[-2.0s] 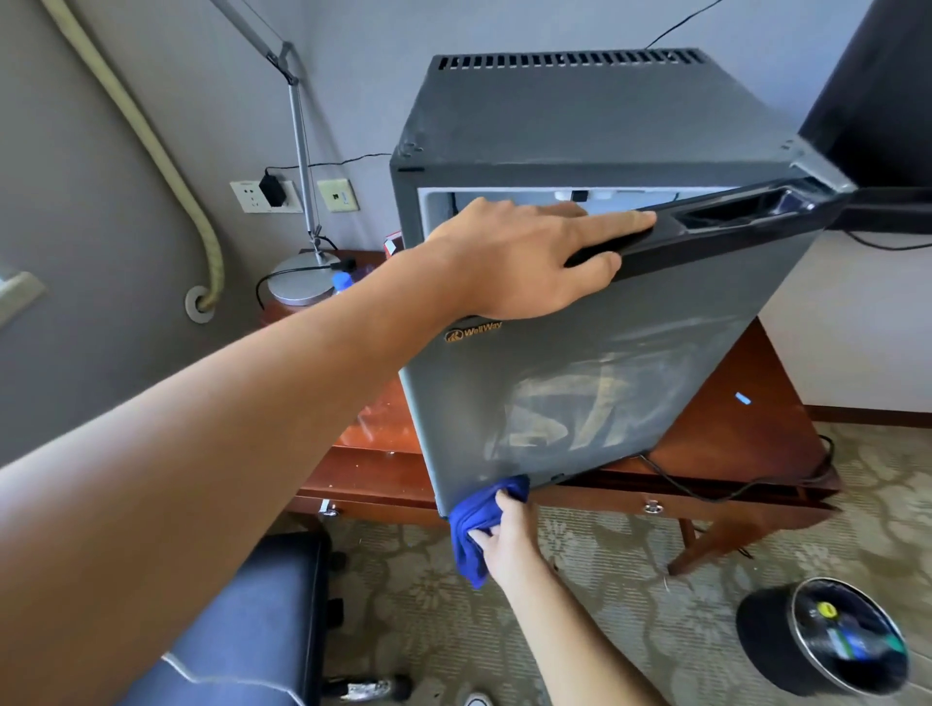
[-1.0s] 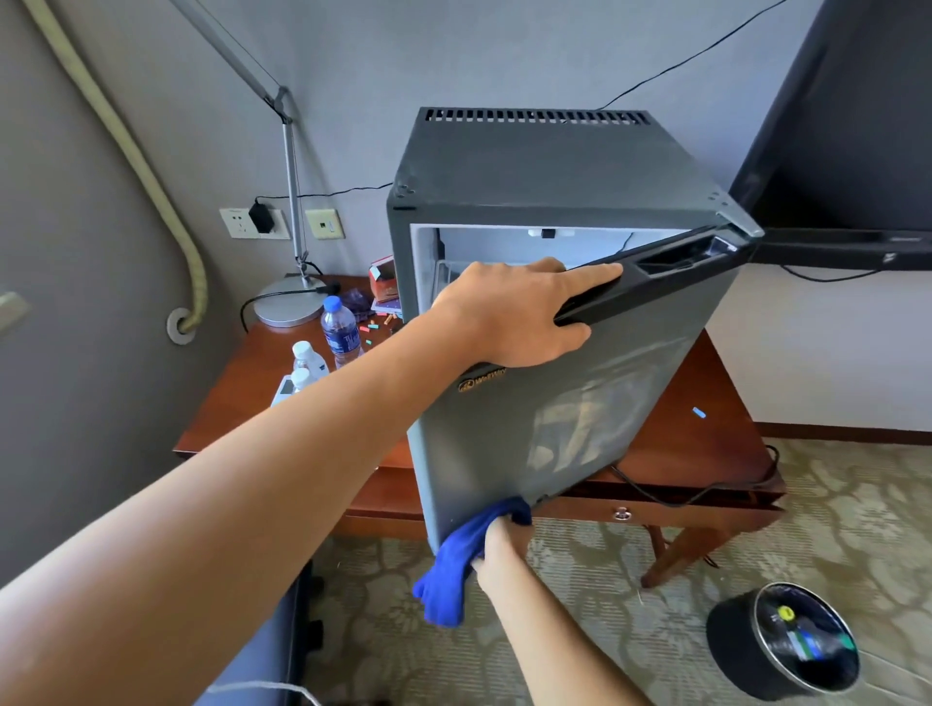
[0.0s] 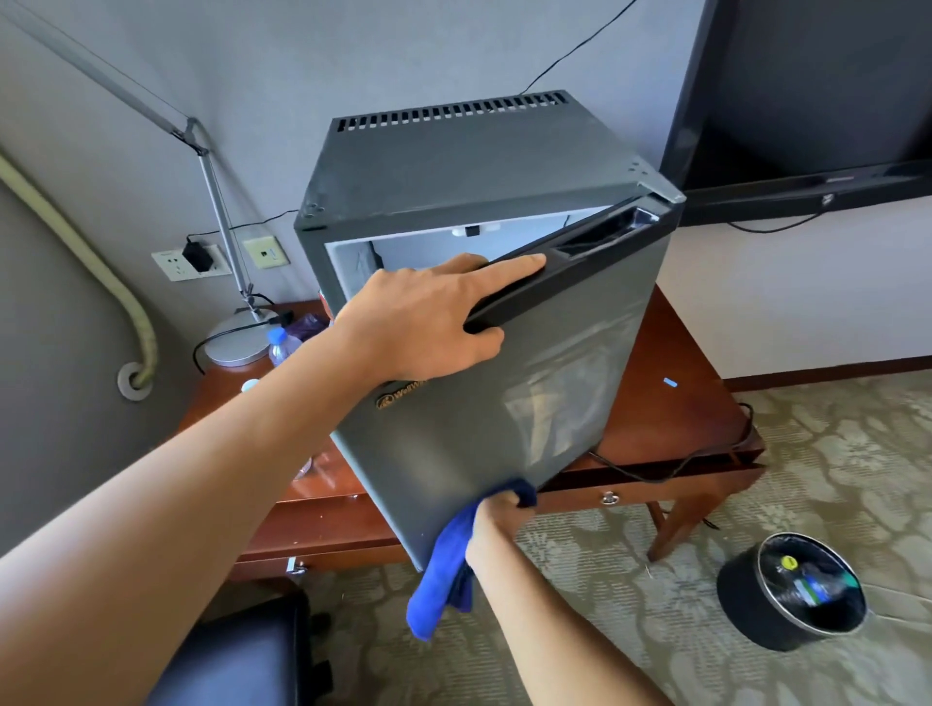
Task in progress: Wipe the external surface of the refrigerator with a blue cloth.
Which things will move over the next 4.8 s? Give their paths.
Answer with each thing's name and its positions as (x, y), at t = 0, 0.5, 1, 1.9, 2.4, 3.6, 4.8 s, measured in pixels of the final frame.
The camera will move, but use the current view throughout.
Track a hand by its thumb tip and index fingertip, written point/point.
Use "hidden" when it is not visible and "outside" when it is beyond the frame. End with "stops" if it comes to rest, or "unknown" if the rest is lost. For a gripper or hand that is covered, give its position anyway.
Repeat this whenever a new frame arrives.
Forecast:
blue cloth: (451, 556) (505, 430) (482, 484) (586, 347) (558, 415) (581, 346) (555, 405)
gray mini refrigerator door: (502, 390) (496, 405) (498, 385) (504, 367) (502, 366) (499, 323) (497, 320)
left hand: (500, 317)/(542, 242) (502, 320)/(548, 239) (493, 308)/(538, 230) (603, 391)/(557, 319) (523, 351)/(503, 374) (674, 410)/(627, 335) (574, 408)/(544, 389)
right hand: (515, 488)/(510, 490) (533, 396)/(555, 385) (541, 407)/(568, 401) (591, 349)/(571, 318) (550, 216)/(538, 207) (541, 205)/(522, 168) (540, 207)/(521, 168)

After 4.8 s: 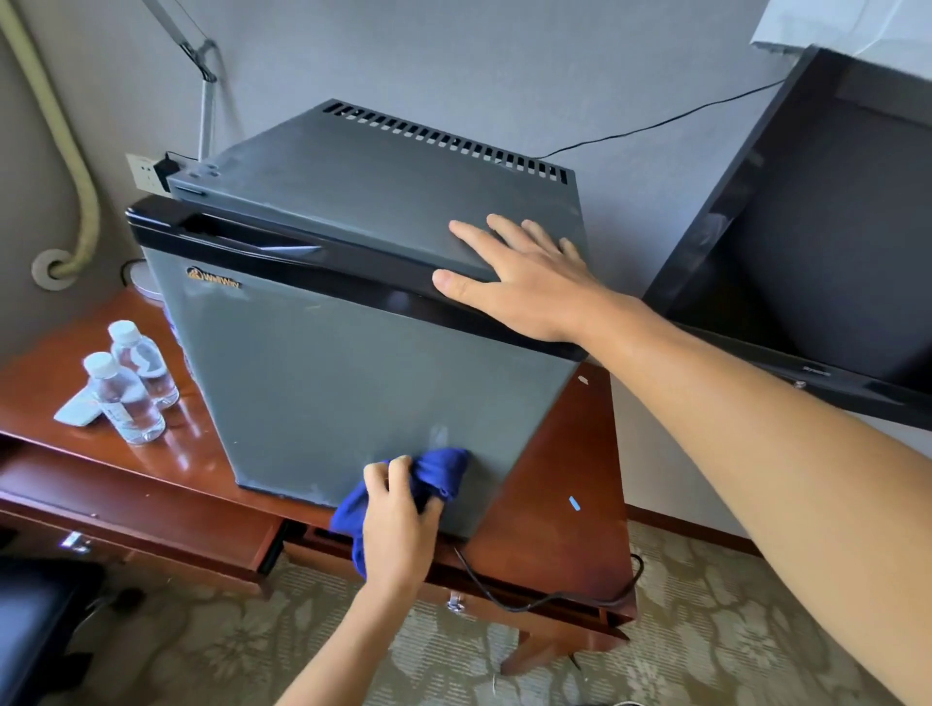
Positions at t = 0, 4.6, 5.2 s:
blue cloth: (415, 488) (259, 400) (532, 403)
left hand: (434, 499)/(412, 465) (206, 418)/(243, 415) (460, 417)/(517, 393)

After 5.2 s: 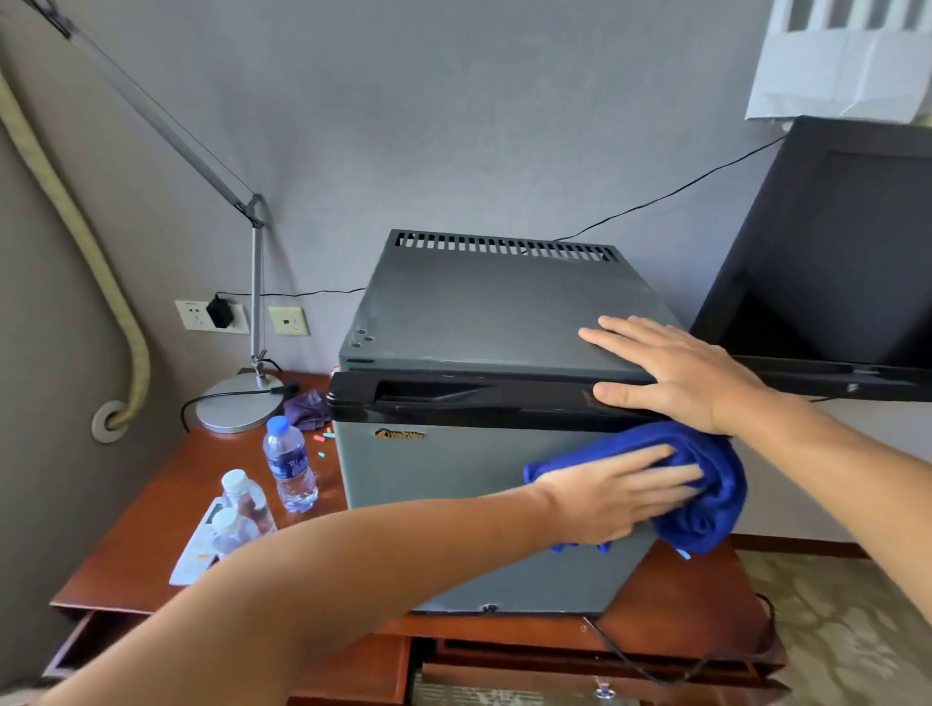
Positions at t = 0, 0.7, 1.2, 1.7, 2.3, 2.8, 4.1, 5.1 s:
blue cloth: (677, 480) (366, 471) (369, 591) (412, 626) (258, 618) (289, 491) (322, 406) (335, 494)
left hand: (609, 506)/(656, 472) (351, 482)/(368, 473) (394, 602)/(392, 603) outside/(440, 670) (237, 548)/(228, 544) (318, 364)/(311, 377) (334, 408)/(325, 379) (353, 466)/(347, 487)
right hand: (597, 386)/(584, 326) (593, 390)/(582, 329) (595, 387)/(583, 327) (594, 385)/(586, 326) (488, 386)/(474, 348) (394, 445)/(410, 328) (408, 364)/(430, 328) (407, 366)/(427, 329)

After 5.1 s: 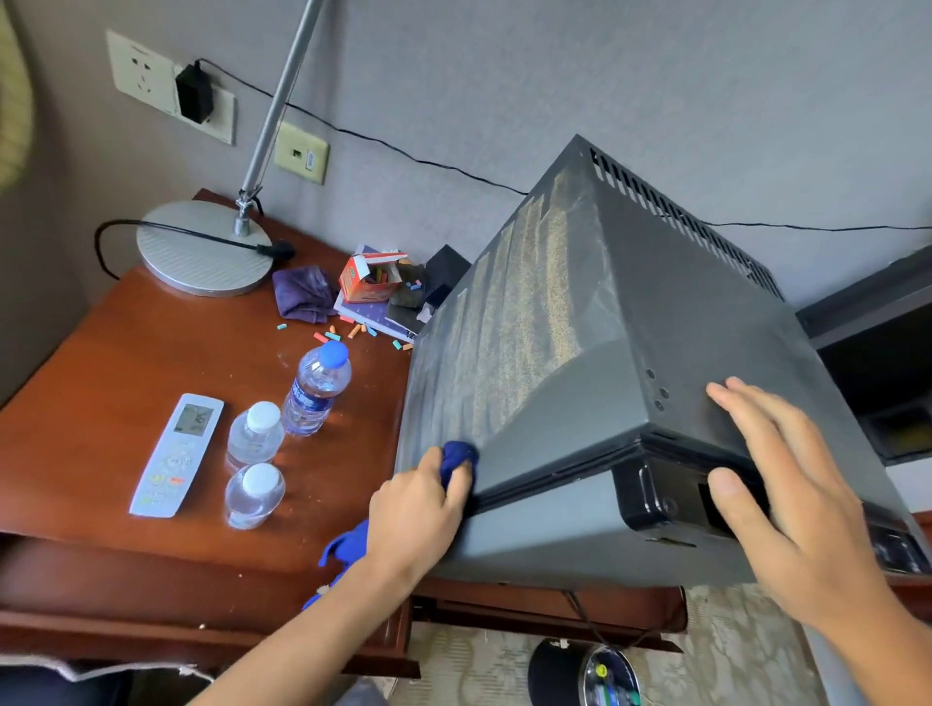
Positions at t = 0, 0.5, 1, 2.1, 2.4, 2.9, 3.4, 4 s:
blue cloth: (430, 488) (472, 444) (400, 493) (552, 316) (617, 129) (542, 285) (569, 375) (604, 206)
left hand: (461, 461)/(442, 479) (548, 393)/(521, 418) (436, 465)/(420, 482) (655, 278)/(627, 217) (628, 91)/(606, 96) (649, 228)/(654, 192) (718, 447)/(756, 392) (624, 173)/(626, 196)
right hand: (724, 464)/(713, 389) (648, 372)/(644, 298) (649, 373)/(643, 300) (675, 356)/(658, 289) (668, 360)/(657, 289) (668, 366)/(652, 295) (747, 361)/(738, 333) (720, 326)/(705, 330)

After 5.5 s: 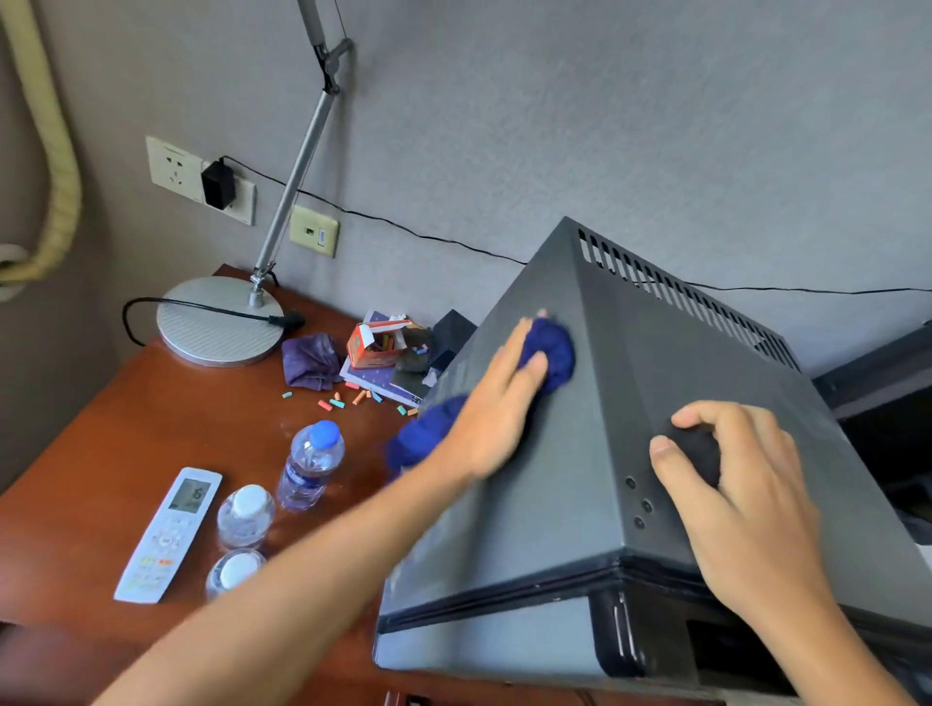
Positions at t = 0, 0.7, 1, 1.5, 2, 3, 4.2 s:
blue cloth: (495, 386) (516, 331) (519, 287) (472, 521) (491, 335) (455, 488) (435, 442)
left hand: (543, 348)/(536, 337) (533, 283)/(539, 259) (523, 261)/(524, 261) (498, 482)/(509, 426) (499, 297)/(501, 287) (468, 429)/(478, 392) (469, 445)/(462, 410)
right hand: (664, 445)/(670, 426) (660, 451)/(662, 419) (656, 450)/(663, 417) (662, 449)/(663, 421) (643, 444)/(636, 366) (628, 442)/(632, 362) (516, 373)/(507, 303)

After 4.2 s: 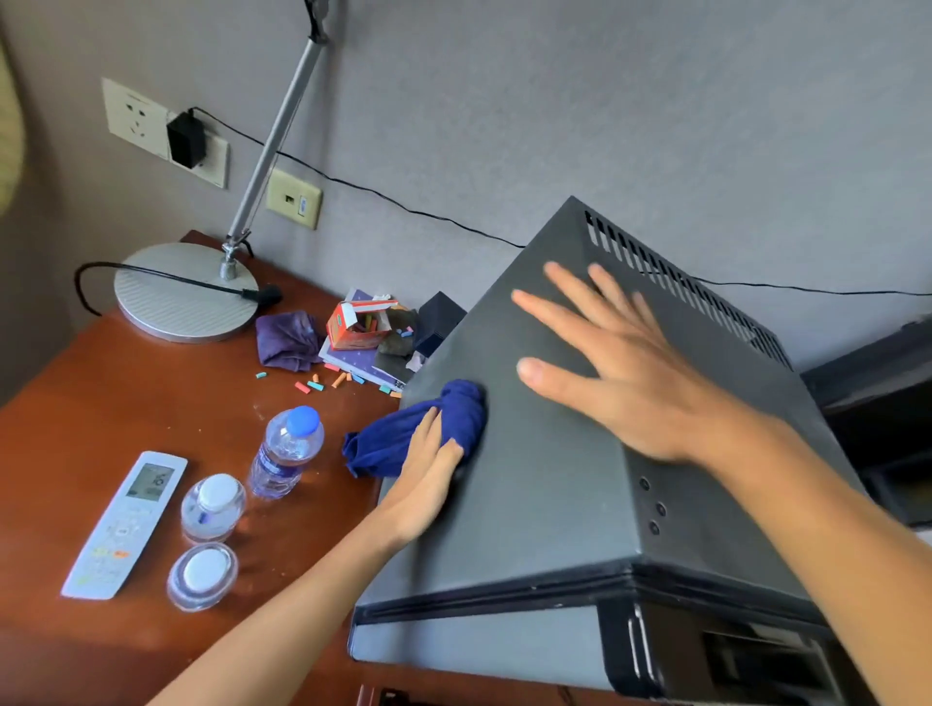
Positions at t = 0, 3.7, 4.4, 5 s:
blue cloth: (422, 432) (406, 565) (574, 683) outside
left hand: (459, 437)/(451, 399) (498, 649)/(463, 557) outside/(555, 604) outside
right hand: (525, 365)/(513, 288) (497, 273)/(511, 291) (785, 583)/(765, 487) outside

